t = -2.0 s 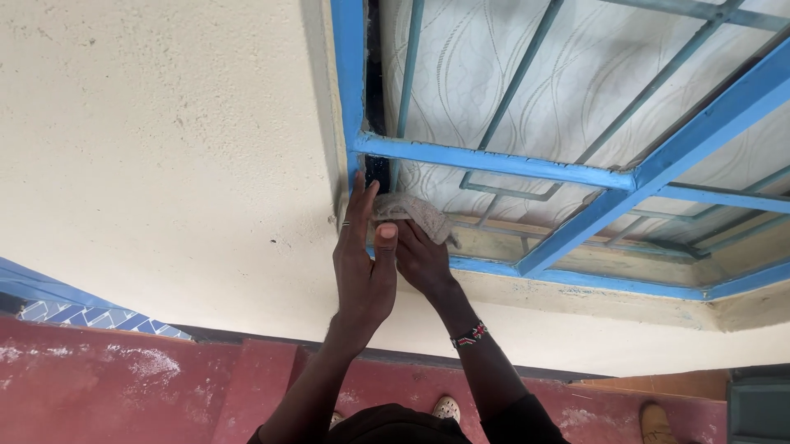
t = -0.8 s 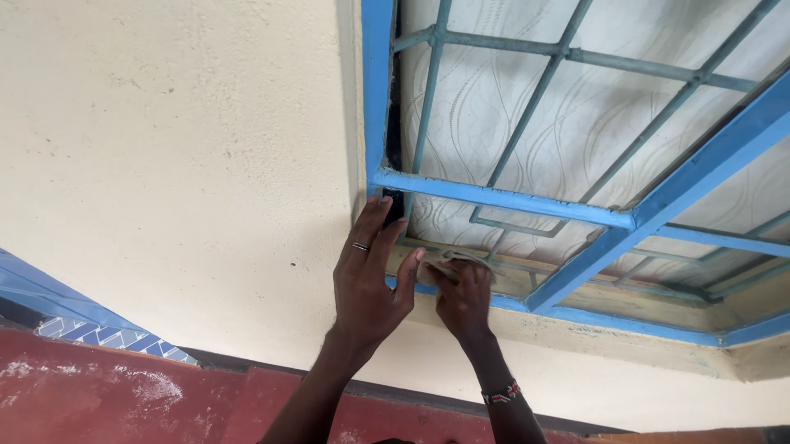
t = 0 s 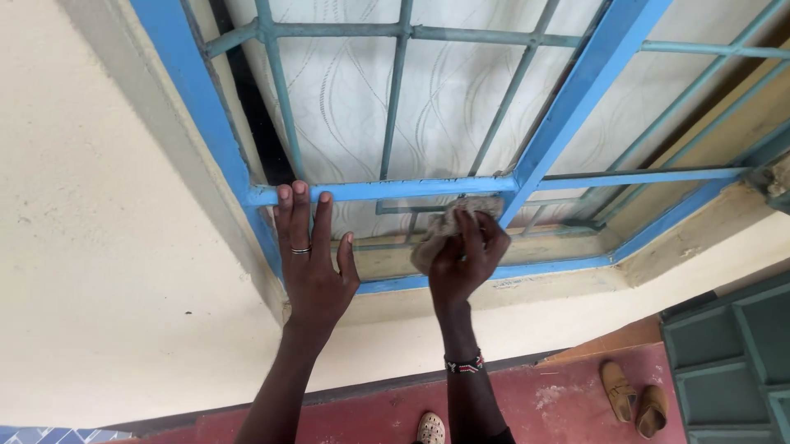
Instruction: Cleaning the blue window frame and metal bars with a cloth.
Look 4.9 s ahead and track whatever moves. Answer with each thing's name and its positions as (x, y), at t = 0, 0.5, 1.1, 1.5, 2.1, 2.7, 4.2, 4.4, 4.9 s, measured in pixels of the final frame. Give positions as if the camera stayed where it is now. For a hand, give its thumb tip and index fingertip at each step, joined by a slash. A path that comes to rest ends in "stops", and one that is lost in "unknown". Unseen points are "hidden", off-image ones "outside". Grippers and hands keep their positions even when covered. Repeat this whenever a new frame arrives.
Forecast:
grey cleaning cloth: (454, 227) (452, 247) (452, 234) (402, 243) (353, 229) (401, 224) (313, 214) (296, 212) (327, 240)
left hand: (348, 231)/(325, 195) (360, 224)/(332, 199) (350, 223)/(325, 196) (347, 226)/(319, 196) (315, 234)/(311, 199) (326, 292)/(311, 267) (355, 308)/(326, 271) (357, 313)/(330, 275) (337, 318)/(317, 287)
right hand: (455, 236)/(453, 212) (460, 246)/(475, 222) (466, 231)/(480, 211) (403, 243)/(433, 215) (352, 244)/(343, 223) (397, 242)/(385, 222) (320, 231)/(294, 212) (311, 230)/(277, 205) (319, 251)/(299, 240)

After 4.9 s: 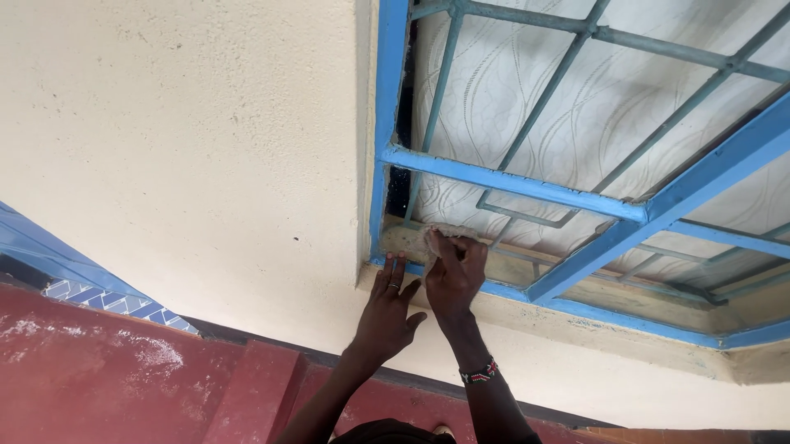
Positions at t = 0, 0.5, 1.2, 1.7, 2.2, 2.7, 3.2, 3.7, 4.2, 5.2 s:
grey cleaning cloth: (453, 239) (418, 224) (430, 234) (535, 273) (450, 269) (581, 281) (555, 294) (536, 300) (518, 264) (550, 282)
left hand: (425, 315)/(417, 278) (420, 313)/(411, 278) (400, 311)/(396, 283) (398, 313)/(393, 291) (445, 297)/(445, 271) (455, 293)/(455, 262) (466, 298)/(463, 256) (463, 294)/(458, 256) (445, 273)/(427, 229) (464, 306)/(443, 243)
right hand: (439, 246)/(430, 229) (407, 243)/(395, 220) (419, 251)/(408, 234) (522, 286)/(513, 265) (429, 282)/(427, 268) (572, 287)/(588, 271) (557, 295)/(597, 283) (540, 298)/(579, 289) (506, 272)/(535, 249) (540, 291)/(568, 268)

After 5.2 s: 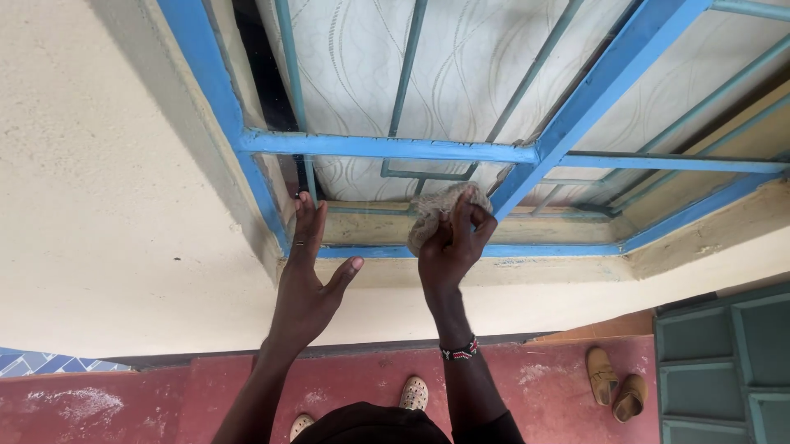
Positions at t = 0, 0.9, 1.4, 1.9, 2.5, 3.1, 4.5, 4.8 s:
grey cleaning cloth: (446, 211) (416, 239) (371, 226) (391, 181) (407, 184) (311, 223) (390, 214) (311, 237)
left hand: (360, 262)/(319, 201) (365, 262)/(327, 201) (343, 265)/(315, 211) (289, 264)/(303, 245) (311, 267)/(300, 248) (297, 278)/(280, 253) (286, 267)/(292, 242) (246, 269)/(267, 238)
right hand: (441, 222)/(456, 192) (423, 233)/(459, 214) (374, 243)/(346, 224) (388, 208)/(367, 180) (407, 207)/(380, 187) (302, 246)/(280, 229) (383, 226)/(372, 212) (296, 258)/(283, 242)

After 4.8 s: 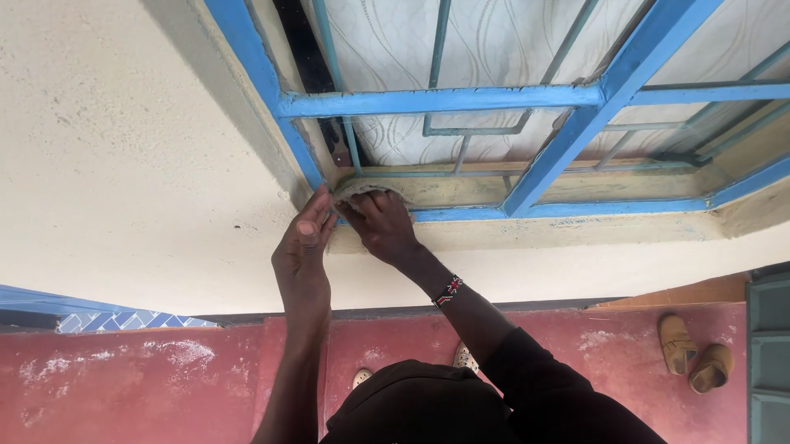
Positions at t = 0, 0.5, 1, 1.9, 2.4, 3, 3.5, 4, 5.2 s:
grey cleaning cloth: (368, 194) (472, 177) (444, 204) (514, 185) (488, 171) (502, 187) (504, 139) (496, 178) (513, 150)
left hand: (304, 225)/(324, 196) (327, 222)/(334, 201) (358, 218)/(357, 203) (416, 197)/(379, 146) (406, 183)/(380, 137) (408, 142)/(393, 94) (410, 143)/(388, 91) (418, 153)/(385, 91) (413, 145)/(381, 94)
right hand: (355, 216)/(341, 200) (457, 195)/(443, 177) (443, 218)/(425, 206) (513, 199)/(511, 175) (481, 179)/(476, 158) (502, 194)/(536, 167) (502, 151)/(552, 111) (491, 184)/(542, 154) (512, 157)/(551, 116)

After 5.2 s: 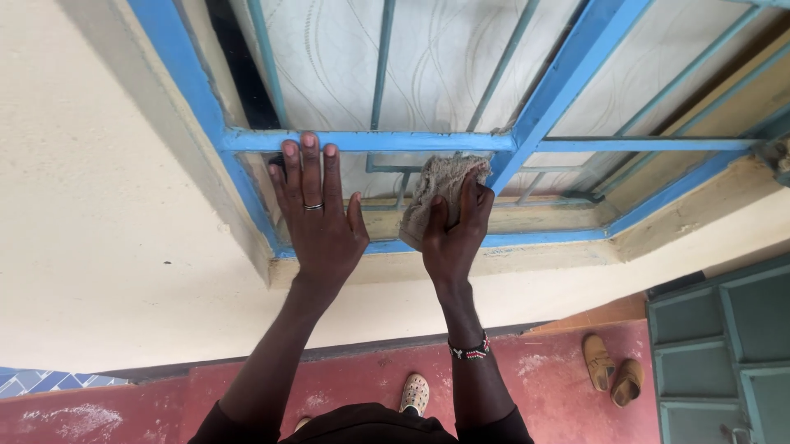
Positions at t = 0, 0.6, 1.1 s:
grey cleaning cloth: (439, 194) (464, 124) (427, 137)
right hand: (439, 200)/(467, 168) (453, 153)/(474, 111) (440, 163)/(429, 128)

